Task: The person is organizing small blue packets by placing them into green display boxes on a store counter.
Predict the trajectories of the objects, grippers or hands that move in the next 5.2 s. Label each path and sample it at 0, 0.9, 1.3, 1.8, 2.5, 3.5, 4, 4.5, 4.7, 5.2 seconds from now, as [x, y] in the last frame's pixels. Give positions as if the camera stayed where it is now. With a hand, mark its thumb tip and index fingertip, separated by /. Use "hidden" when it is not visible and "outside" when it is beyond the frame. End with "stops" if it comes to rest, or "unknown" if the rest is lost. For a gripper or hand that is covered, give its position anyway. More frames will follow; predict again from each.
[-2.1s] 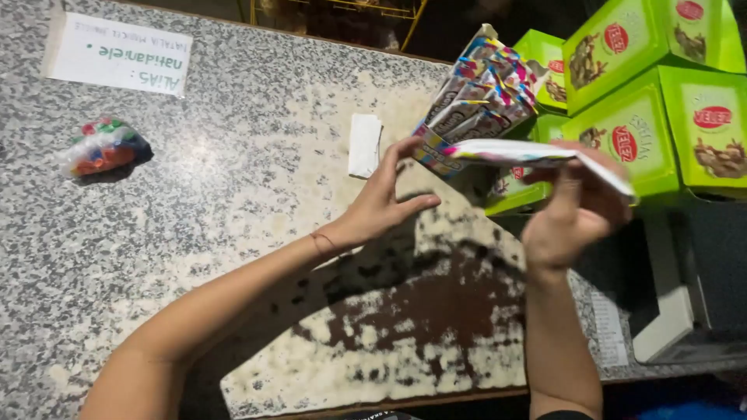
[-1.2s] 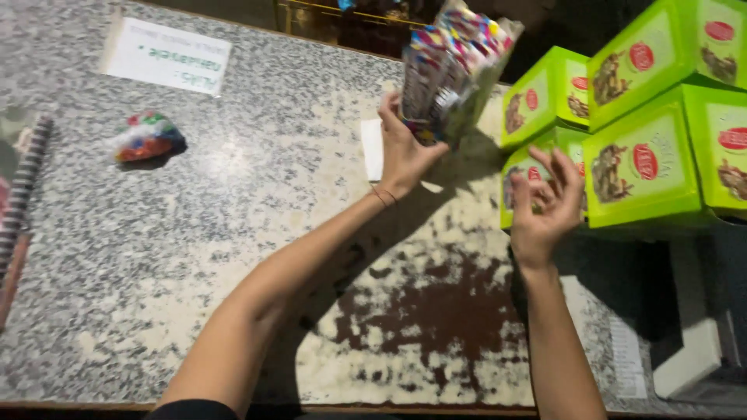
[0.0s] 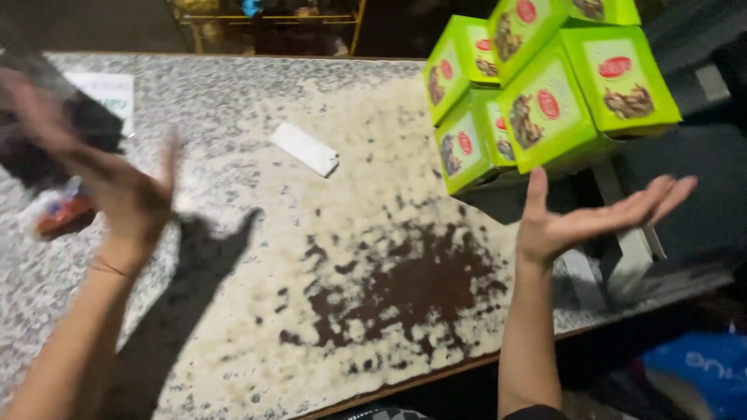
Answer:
folded white paper: [306, 149] [331, 188] [366, 252] stops
green Velez display box: [589, 99] [539, 128] [398, 145] [365, 148] [377, 140] [383, 115] stops
small blue Velez packet: hidden hidden hidden hidden hidden hidden hidden [405, 85] [426, 56] [286, 154]
left hand: [175, 121]/[38, 111] [354, 253]/[353, 213] [371, 305]/[378, 284] [352, 265]/[356, 231] [351, 264]/[356, 229] [346, 187]/[357, 178] [334, 184]/[350, 186] [328, 180]/[346, 183] [331, 182]/[357, 188] [247, 147]/[325, 154]
right hand: [539, 169]/[661, 184] [493, 174]/[594, 162] [373, 196]/[437, 161] [404, 180]/[412, 154] [458, 93]/[467, 92] [388, 106]/[385, 108] [386, 146]/[397, 129] [423, 75]/[427, 51] [455, 57]/[464, 46] [289, 204]/[276, 175]

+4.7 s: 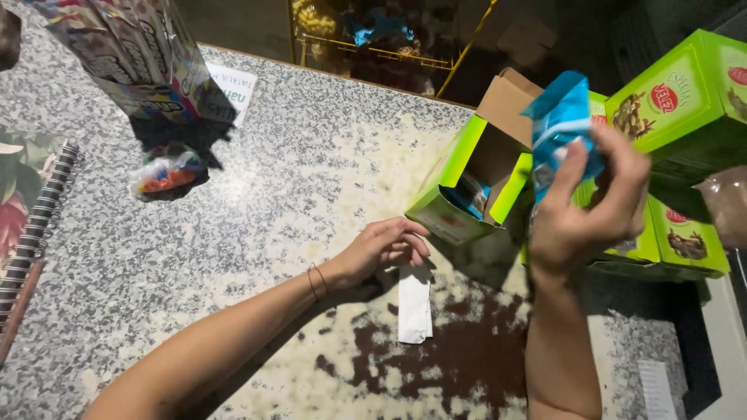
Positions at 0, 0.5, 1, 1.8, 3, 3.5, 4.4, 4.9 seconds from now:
small blue Velez packet: [563, 134] [372, 188] [343, 164] [370, 166] [339, 160] [338, 156] [321, 152] [321, 152]
small blue Velez packet: hidden hidden hidden hidden hidden hidden [554, 124] [355, 155]
left hand: [405, 225]/[426, 236] [337, 173]/[403, 195] [363, 169]/[361, 165] [361, 180]/[337, 135] [364, 189]/[358, 165] [377, 195]/[367, 178] [370, 187]/[369, 181] [330, 164]/[372, 171]
right hand: [587, 140]/[602, 132] [366, 239]/[361, 207] [361, 217]/[366, 181] [387, 191]/[387, 173] [517, 144]/[497, 135] [471, 192]/[479, 189] [588, 117]/[595, 105] [372, 184]/[367, 171]

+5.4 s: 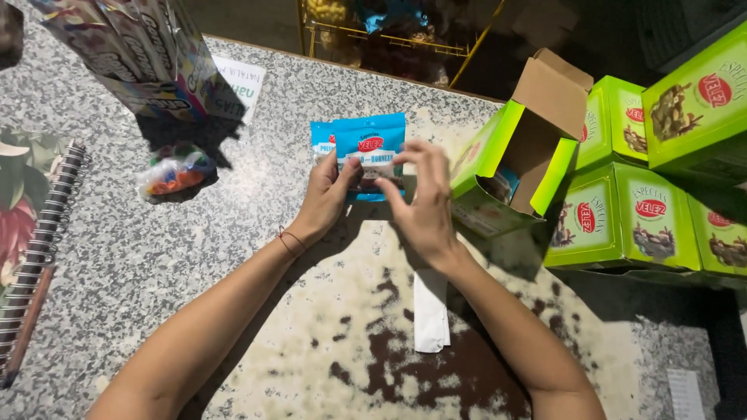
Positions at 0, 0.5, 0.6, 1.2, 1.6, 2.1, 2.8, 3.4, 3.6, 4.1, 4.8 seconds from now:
small blue Velez packet: [327, 149] [340, 153] [337, 153] [340, 147] [342, 149] [331, 148] stops
small blue Velez packet: [371, 155] [404, 155] [400, 161] [396, 158] stops
left hand: [358, 158]/[369, 165] [390, 187]/[369, 148] [388, 188]/[368, 160] [374, 181]/[357, 157] [367, 206]/[352, 172] [369, 210]/[368, 181] [377, 235]/[378, 230] [377, 236]/[371, 233] [378, 236]/[370, 234] [377, 235]/[370, 235] [372, 235]/[378, 232]
right hand: [380, 179]/[394, 163] [420, 169]/[417, 145] [416, 173]/[422, 137] [380, 203]/[383, 169] [384, 200]/[380, 162] [397, 169]/[391, 135] [495, 196]/[503, 194] [496, 202]/[498, 198] [502, 202]/[500, 201] [499, 203]/[496, 197] [613, 111]/[637, 100]

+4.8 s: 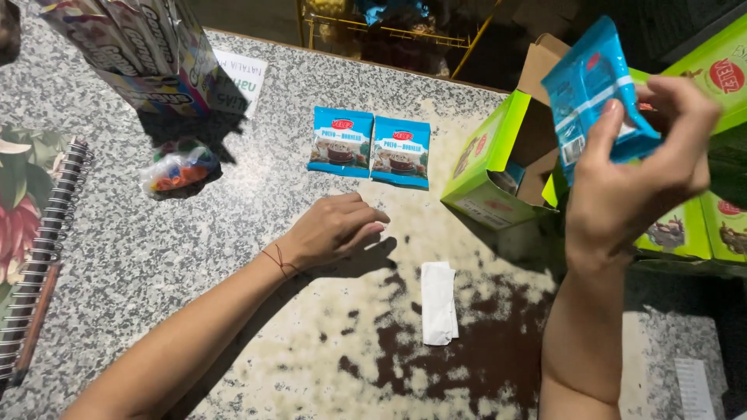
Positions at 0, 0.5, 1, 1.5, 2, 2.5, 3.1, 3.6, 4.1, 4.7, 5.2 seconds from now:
small blue Velez packet: [598, 103] [368, 172] [352, 154] [351, 151] [340, 147] [337, 154] [343, 153] [334, 150] stops
left hand: [379, 229]/[385, 226] [340, 191]/[368, 202] [348, 170]/[353, 147] [360, 184]/[343, 137] [327, 163]/[307, 127] [330, 168]/[311, 133] [360, 184]/[362, 157] [370, 214]/[375, 204] [371, 210]/[372, 208] [371, 211]/[371, 212] [371, 219]/[372, 214]
right hand: [626, 97]/[653, 84] [371, 199]/[357, 188] [352, 197]/[363, 174] [373, 181]/[381, 174] [366, 191]/[364, 166] [359, 193]/[361, 168] [402, 157]/[401, 143] [512, 180]/[511, 153] [505, 205]/[516, 198] [509, 195]/[506, 187] [538, 131]/[546, 123]

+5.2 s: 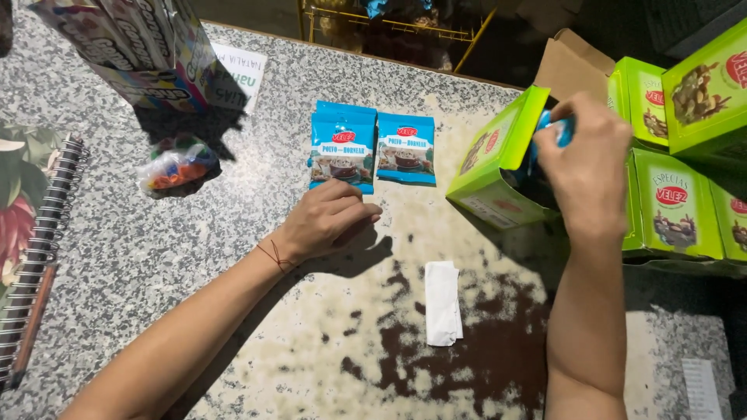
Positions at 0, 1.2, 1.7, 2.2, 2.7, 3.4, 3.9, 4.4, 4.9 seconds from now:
small blue Velez packet: [549, 138] [367, 145] [386, 155] [406, 165] stops
small blue Velez packet: hidden hidden hidden hidden hidden hidden hidden [550, 138] [411, 151]
left hand: [374, 218]/[374, 212] [354, 182]/[359, 159] [354, 180]/[350, 143] [355, 185]/[366, 168] [357, 179]/[363, 164] [369, 195]/[371, 192] [367, 196]/[371, 193] [368, 198]/[372, 193] [357, 191]/[376, 200]
right hand: [546, 127]/[554, 119] [342, 219]/[347, 170] [392, 174]/[393, 165] [402, 182]/[417, 154] [428, 155]/[425, 126] [505, 195]/[522, 193] [511, 183]/[510, 187] [559, 130]/[575, 113] [420, 173]/[419, 158]

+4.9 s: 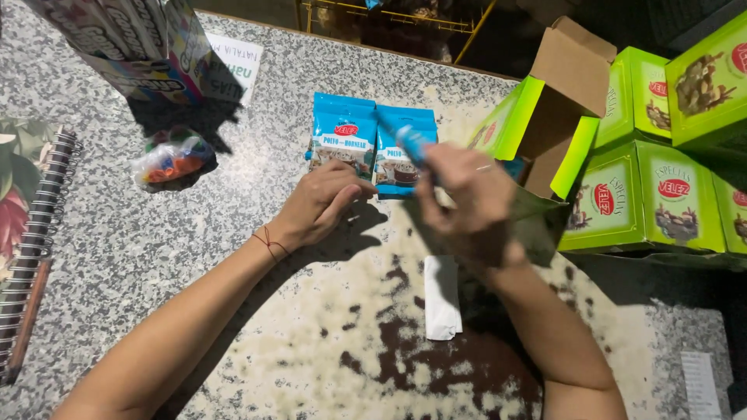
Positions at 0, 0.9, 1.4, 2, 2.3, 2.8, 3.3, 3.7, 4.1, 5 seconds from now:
small blue Velez packet: [409, 142] [359, 127] [348, 162] [343, 169] [343, 170] [344, 168] [339, 166] stops
left hand: [354, 185]/[374, 193] [346, 160]/[352, 134] [336, 153]/[319, 123] [325, 157]/[308, 117] [331, 153]/[305, 110] [357, 171]/[360, 149] [357, 174]/[367, 146] [357, 176]/[369, 150] [358, 175]/[369, 150] [353, 173]/[377, 170]
right hand: [418, 166]/[417, 149] [374, 175]/[387, 156] [369, 183]/[370, 156] [366, 189]/[364, 164] [442, 138]/[432, 134] [522, 178]/[523, 169] [507, 190]/[514, 187] [515, 177]/[522, 192] [513, 173]/[517, 177] [442, 165]/[444, 130]

